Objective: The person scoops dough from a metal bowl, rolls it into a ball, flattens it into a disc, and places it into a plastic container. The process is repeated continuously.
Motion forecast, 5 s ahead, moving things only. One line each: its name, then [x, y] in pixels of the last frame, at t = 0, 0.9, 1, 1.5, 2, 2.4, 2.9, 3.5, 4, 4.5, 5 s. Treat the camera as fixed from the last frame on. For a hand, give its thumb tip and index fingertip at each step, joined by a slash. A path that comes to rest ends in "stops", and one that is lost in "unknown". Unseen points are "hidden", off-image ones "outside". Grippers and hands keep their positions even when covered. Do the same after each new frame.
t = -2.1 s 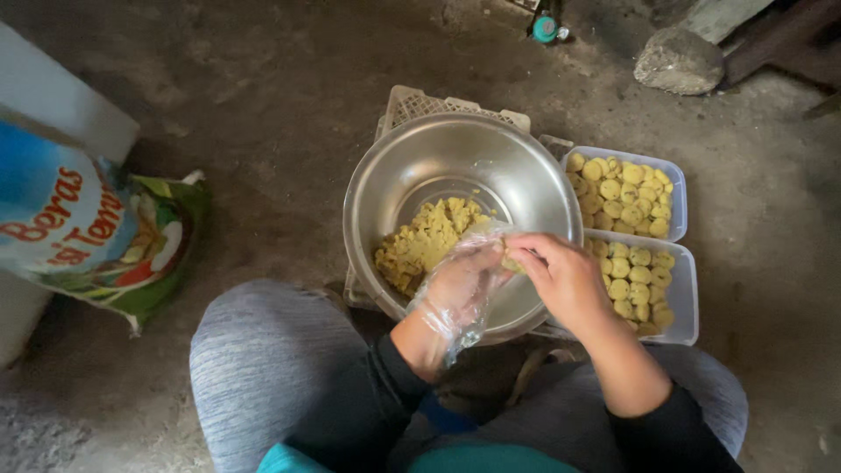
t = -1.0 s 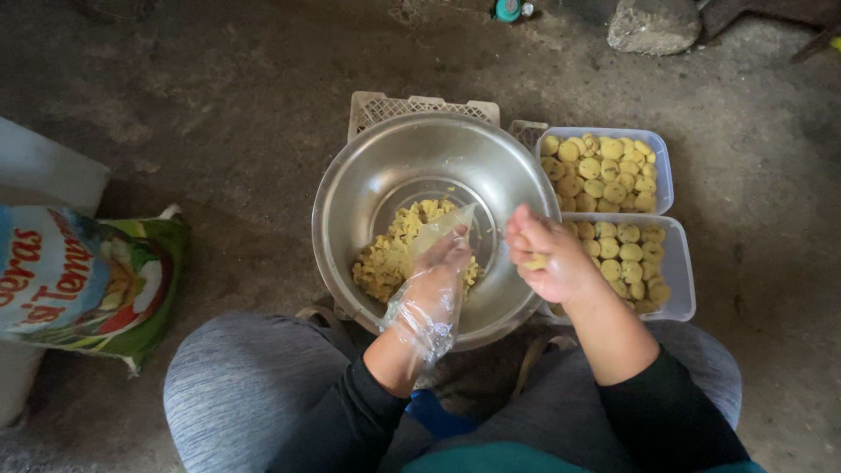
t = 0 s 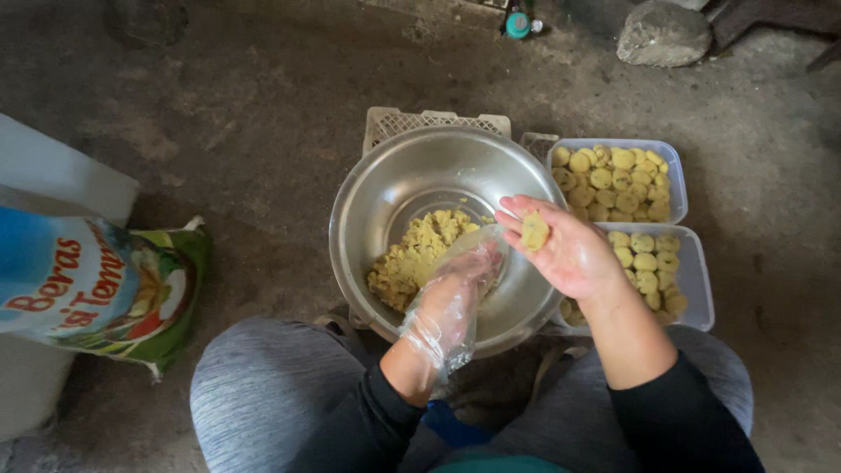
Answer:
yellow dough piece: [534, 233] [558, 248] hidden hidden hidden hidden [467, 290] [610, 234] [669, 241] stops
left hand: [483, 258]/[498, 243] [450, 248]/[488, 240] [448, 244]/[490, 239] [458, 242]/[497, 225] [437, 291]/[457, 246] [429, 305]/[430, 247] [426, 233]/[482, 204] [435, 231]/[467, 218] [417, 223]/[448, 203] [399, 228]/[430, 206] [442, 244]/[451, 229]
right hand: [557, 202]/[531, 207] [560, 207]/[544, 237] [509, 245]/[505, 258] [444, 282]/[440, 231] [432, 300]/[418, 256] [433, 320]/[422, 269] [483, 288]/[469, 258] [596, 246]/[592, 235] [665, 234]/[678, 224] [476, 294]/[470, 281] [496, 279]/[502, 277]

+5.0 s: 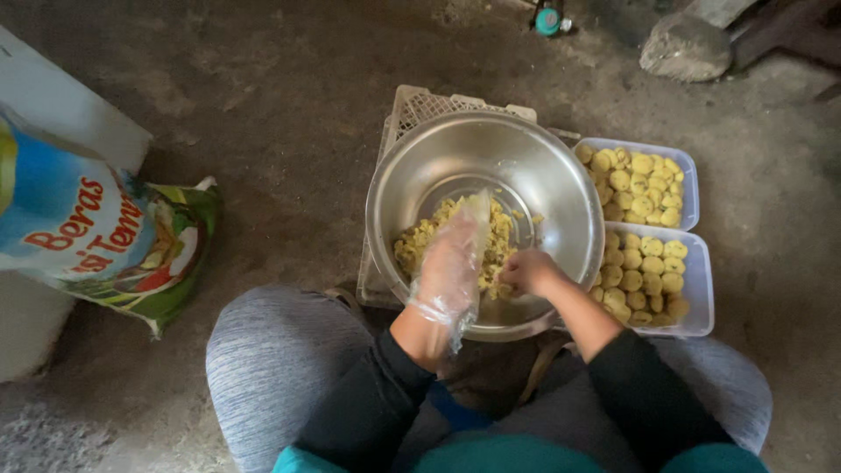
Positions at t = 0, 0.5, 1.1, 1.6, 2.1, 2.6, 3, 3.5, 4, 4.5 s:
yellow dough piece: [506, 275] [531, 274] [573, 240] [623, 235] [614, 247] [602, 231] [593, 220] [588, 219] [639, 209] hidden
left hand: [469, 224]/[477, 211] [507, 240]/[514, 229] [505, 245]/[509, 233] [511, 260]/[516, 242] [512, 258]/[515, 240] [510, 270]/[512, 254] [496, 285]/[499, 278] [477, 278]/[477, 279] [489, 256]/[497, 250] [487, 221]/[536, 219]
right hand: [506, 268]/[511, 267] [518, 264]/[526, 235] [534, 251]/[530, 228] [580, 208]/[570, 236] [562, 226]/[557, 225] [590, 205]/[573, 248] [558, 221]/[543, 217] [570, 205]/[556, 232] [600, 200]/[585, 228] [558, 222]/[533, 246]

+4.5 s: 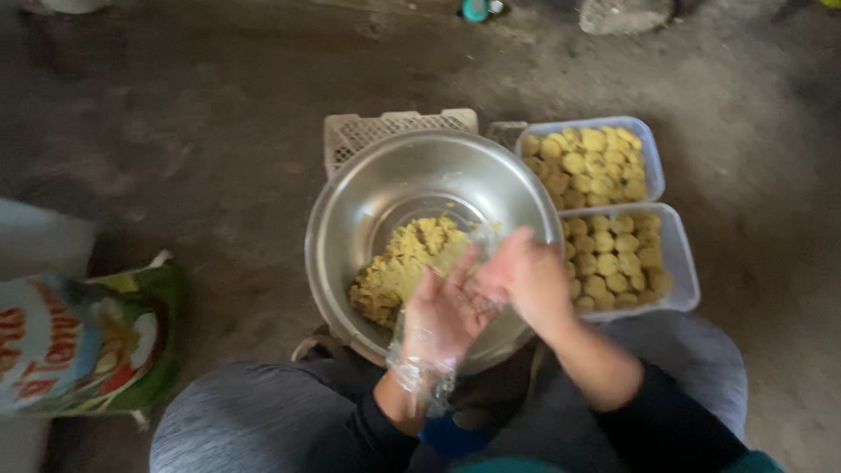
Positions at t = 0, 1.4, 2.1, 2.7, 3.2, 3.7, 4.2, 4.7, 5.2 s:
yellow dough piece: hidden hidden [449, 315] [638, 265] [641, 263] stops
yellow dough piece: hidden hidden hidden hidden hidden hidden [474, 277] [479, 284] [491, 271]
left hand: [419, 258]/[472, 243] [433, 314]/[440, 249] [402, 247]/[445, 216] [401, 240]/[437, 215] [392, 236]/[428, 208] [351, 250]/[386, 219] [458, 276]/[457, 257] [464, 275]/[467, 265] [447, 274]/[446, 264]
right hand: [485, 251]/[468, 278] [417, 343]/[403, 294] [449, 329]/[445, 304] [627, 271]/[634, 259] [626, 241]/[634, 231] [478, 280]/[474, 266] [477, 285]/[471, 273] [470, 296]/[466, 253] [495, 276]/[478, 259]

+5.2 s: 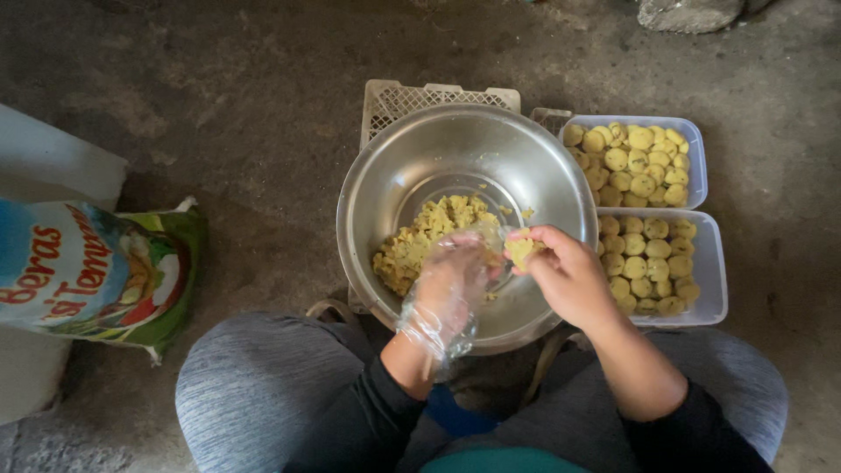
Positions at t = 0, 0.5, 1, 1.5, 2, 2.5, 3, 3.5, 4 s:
yellow dough piece: [523, 250] [540, 259] [554, 251] [572, 241] [564, 248] hidden hidden hidden [489, 297]
left hand: [477, 248]/[476, 239] [476, 248]/[485, 239] [471, 249]/[460, 221] [443, 230]/[461, 216] [447, 236]/[473, 219] [429, 267]/[462, 240] [453, 275]/[490, 232] [473, 259]/[506, 212] [433, 237]/[487, 198]
right hand: [527, 255]/[510, 237] [535, 237]/[526, 225] [577, 194]/[558, 239] [583, 195]/[557, 216] [589, 218]/[566, 232] [453, 294]/[446, 260] [449, 322]/[426, 263] [462, 286]/[452, 228] [514, 305]/[474, 240]

